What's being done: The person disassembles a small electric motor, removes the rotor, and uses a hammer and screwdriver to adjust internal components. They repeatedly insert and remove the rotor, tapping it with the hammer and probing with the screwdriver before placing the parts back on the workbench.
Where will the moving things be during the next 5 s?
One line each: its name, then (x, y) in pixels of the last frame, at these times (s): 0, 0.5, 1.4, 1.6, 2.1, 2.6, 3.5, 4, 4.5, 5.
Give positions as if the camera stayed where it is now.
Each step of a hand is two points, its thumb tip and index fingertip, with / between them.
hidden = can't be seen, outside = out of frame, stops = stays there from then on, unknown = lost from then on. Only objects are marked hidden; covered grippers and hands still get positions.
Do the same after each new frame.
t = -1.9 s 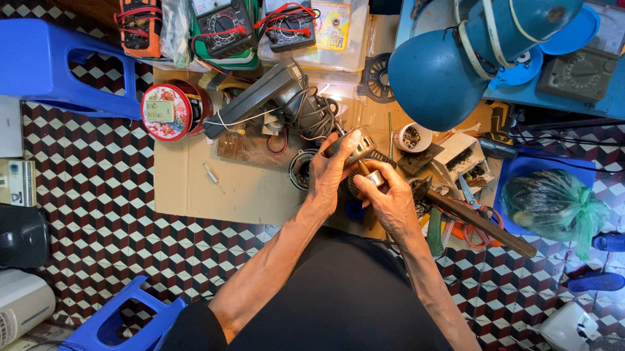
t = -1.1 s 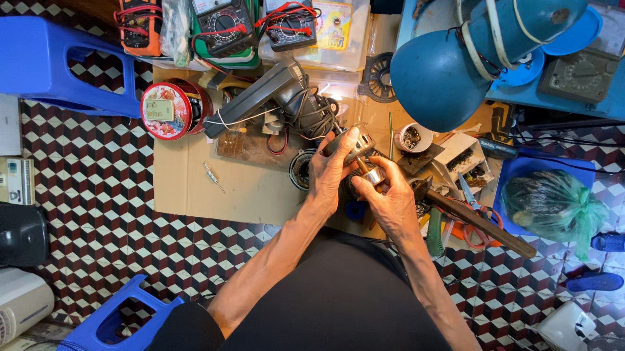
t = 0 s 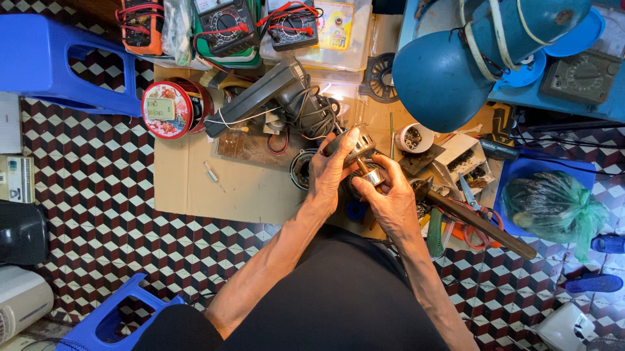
vented metal motor end cover: (354, 146) (354, 145) (356, 147) (355, 146) (355, 145) (354, 147) (355, 147) (355, 147) (362, 161) (365, 129)
rotor with steel shaft: (374, 178) (372, 178) (375, 178) (375, 178) (375, 178) (373, 178) (376, 182) (386, 197) (432, 234) (420, 221)
left hand: (351, 136)/(351, 135) (350, 137)/(350, 137) (353, 136)/(354, 134) (353, 137)/(353, 135) (354, 136)/(355, 136) (351, 136)/(352, 135) (352, 139)/(343, 135) (354, 141)/(335, 133) (381, 169)/(343, 139) (364, 116)/(360, 120)
right hand: (356, 182)/(372, 158) (354, 183)/(372, 160) (360, 182)/(377, 158) (359, 182)/(376, 159) (360, 181)/(377, 159) (358, 182)/(374, 159) (363, 172)/(364, 163) (378, 188)/(374, 183) (431, 230)/(425, 223) (422, 215)/(413, 206)

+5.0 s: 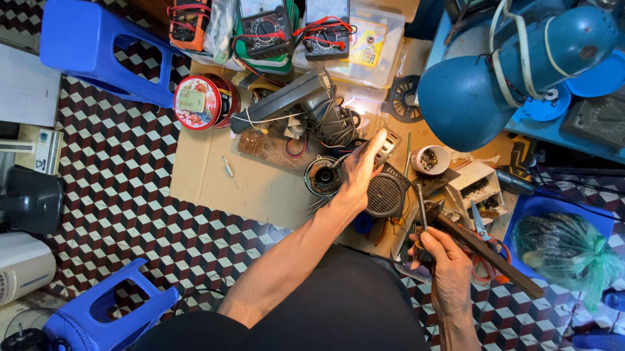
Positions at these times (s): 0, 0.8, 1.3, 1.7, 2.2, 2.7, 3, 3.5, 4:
rotor with steel shaft: (426, 242) (414, 251) (373, 272) (383, 257) (371, 237) (353, 248) (348, 253) (354, 263) (363, 249)
metal motor housing with copper stator coils: (324, 175) (324, 175) (308, 179) (314, 165) (320, 180) (309, 188) (308, 197) (309, 195) (319, 190)
left hand: (383, 130)/(378, 135) (340, 206)/(308, 150) (325, 193)/(310, 143) (328, 177)/(320, 132) (333, 203)/(326, 150) (321, 205)/(312, 158) (319, 212)/(306, 168) (324, 208)/(310, 167) (336, 204)/(319, 161)
right hand: (428, 236)/(420, 226) (421, 241)/(407, 237) (382, 266)/(372, 256) (385, 251)/(382, 241) (369, 232)/(367, 224) (348, 242)/(349, 237) (342, 247)/(344, 241) (348, 258)/(350, 251) (362, 241)/(362, 232)

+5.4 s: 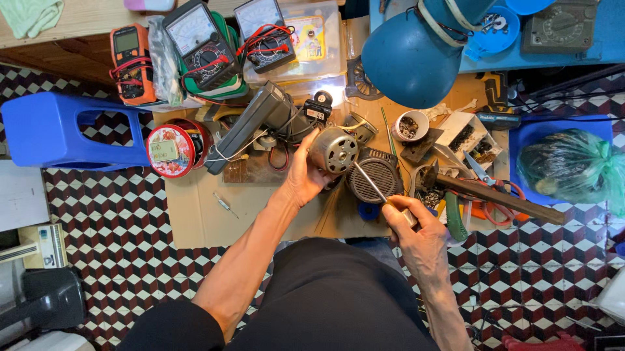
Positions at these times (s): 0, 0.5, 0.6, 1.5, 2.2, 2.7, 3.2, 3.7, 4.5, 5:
rotor with steel shaft: (403, 217) (401, 204) (401, 204) (385, 187) (382, 177) stops
metal motor housing with copper stator coils: (334, 152) (342, 150) (344, 151) (351, 158) (354, 155) stops
left hand: (315, 126)/(334, 129) (323, 125)/(343, 130) (324, 125)/(345, 130) (340, 137)/(354, 139) (346, 141)/(355, 139) (342, 140)/(354, 141) (343, 139)/(355, 141) stops
right hand: (387, 209)/(386, 202) (384, 198)/(384, 192) (384, 198)/(385, 192) (369, 184)/(373, 181) (370, 176)/(380, 166) (368, 180)/(382, 162) (369, 181)/(383, 163) (371, 181)/(385, 164) stops

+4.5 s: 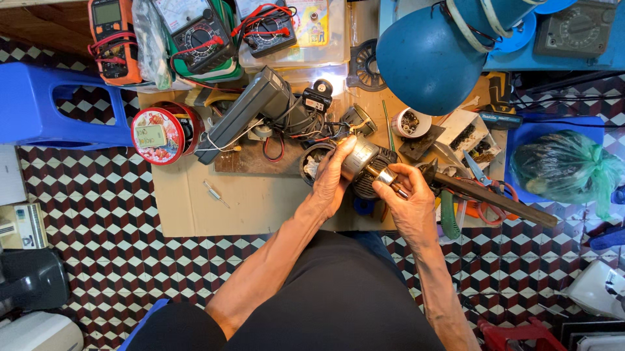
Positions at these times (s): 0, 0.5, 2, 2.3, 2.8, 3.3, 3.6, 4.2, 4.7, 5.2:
rotor with steel shaft: (386, 177) (387, 179) (421, 199) (428, 204) (462, 203) (430, 183) (417, 179) (426, 161) (431, 145) (449, 220)
metal motor housing with copper stator coils: (358, 156) (361, 156) (365, 155) (357, 150) (368, 160) (380, 170) (381, 166) (336, 143) (334, 141) (379, 164)
left hand: (349, 140)/(360, 140) (352, 141)/(360, 141) (358, 130)/(368, 136) (349, 125)/(360, 129) (371, 149)/(355, 138) (398, 191)/(378, 143) (398, 186)/(379, 138) (312, 122)/(332, 125) (310, 123)/(344, 133) (358, 141)/(378, 147)
right hand: (377, 184)/(389, 167) (378, 186)/(390, 169) (414, 207)/(427, 192) (422, 212)/(434, 198) (478, 205)/(466, 190) (442, 183)/(429, 178) (429, 180)/(419, 174) (420, 162)/(430, 148) (425, 144)/(437, 132) (442, 215)/(457, 205)

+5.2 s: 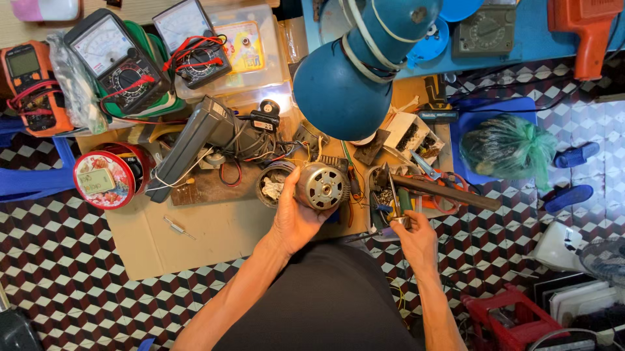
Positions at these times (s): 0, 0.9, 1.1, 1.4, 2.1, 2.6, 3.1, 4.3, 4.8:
vented metal motor end cover: (312, 136) (312, 136) (312, 136) (312, 136) (277, 151) (273, 176) (273, 183) (286, 184) (251, 188)
rotor with steel shaft: (399, 221) (378, 203) (372, 198) (364, 190) (364, 190) (364, 190) (364, 190) (364, 190) hidden
metal motor housing with copper stator coils: (320, 186) (287, 189) (276, 187) (249, 210) (215, 214) (229, 200) (238, 200) (249, 199) (277, 196)
left hand: (295, 168)/(319, 168) (268, 173)/(286, 171) (250, 175)/(277, 171) (221, 194)/(251, 187) (201, 214)/(204, 182) (249, 208)/(215, 177) (264, 206)/(219, 172) (238, 204)/(229, 171) (270, 204)/(258, 171)
right hand: (392, 219)/(405, 206) (344, 213)/(358, 195) (332, 202)/(346, 184) (316, 153)/(321, 143) (271, 158)/(285, 130) (263, 194)/(274, 174) (266, 210)/(273, 181) (287, 186)/(295, 175) (289, 193)/(284, 180)

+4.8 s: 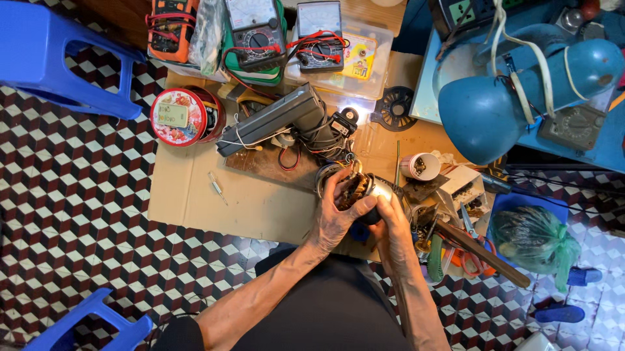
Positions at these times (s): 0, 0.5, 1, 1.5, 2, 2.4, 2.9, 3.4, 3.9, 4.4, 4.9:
vented metal motor end cover: (332, 181) (323, 173) (347, 202) (343, 250) (326, 256) (308, 243) (298, 239) (359, 226) (383, 167) (387, 159) (381, 161)
metal motor housing with copper stator coils: (368, 197) (391, 220) (372, 239) (374, 244) (384, 243) (363, 233) (386, 242) (402, 233) (408, 219) (386, 215) (358, 227)
left hand: (370, 201)/(353, 169) (336, 171)/(325, 156) (331, 191)/(331, 178) (339, 201)/(335, 190) (342, 199)/(348, 202) (347, 205)/(352, 180) (341, 194)/(347, 192) (348, 167)/(364, 167) (355, 148)/(359, 153) (348, 147)/(349, 159) (362, 157)/(350, 157)
right hand: (385, 199)/(373, 186) (413, 213)/(396, 206) (369, 239)/(385, 217) (376, 246)/(390, 223) (405, 231)/(387, 227) (388, 222)/(369, 217) (402, 238)/(388, 237) (402, 236)/(419, 210) (404, 223)/(425, 200) (416, 201)/(388, 198) (378, 207)/(353, 216)

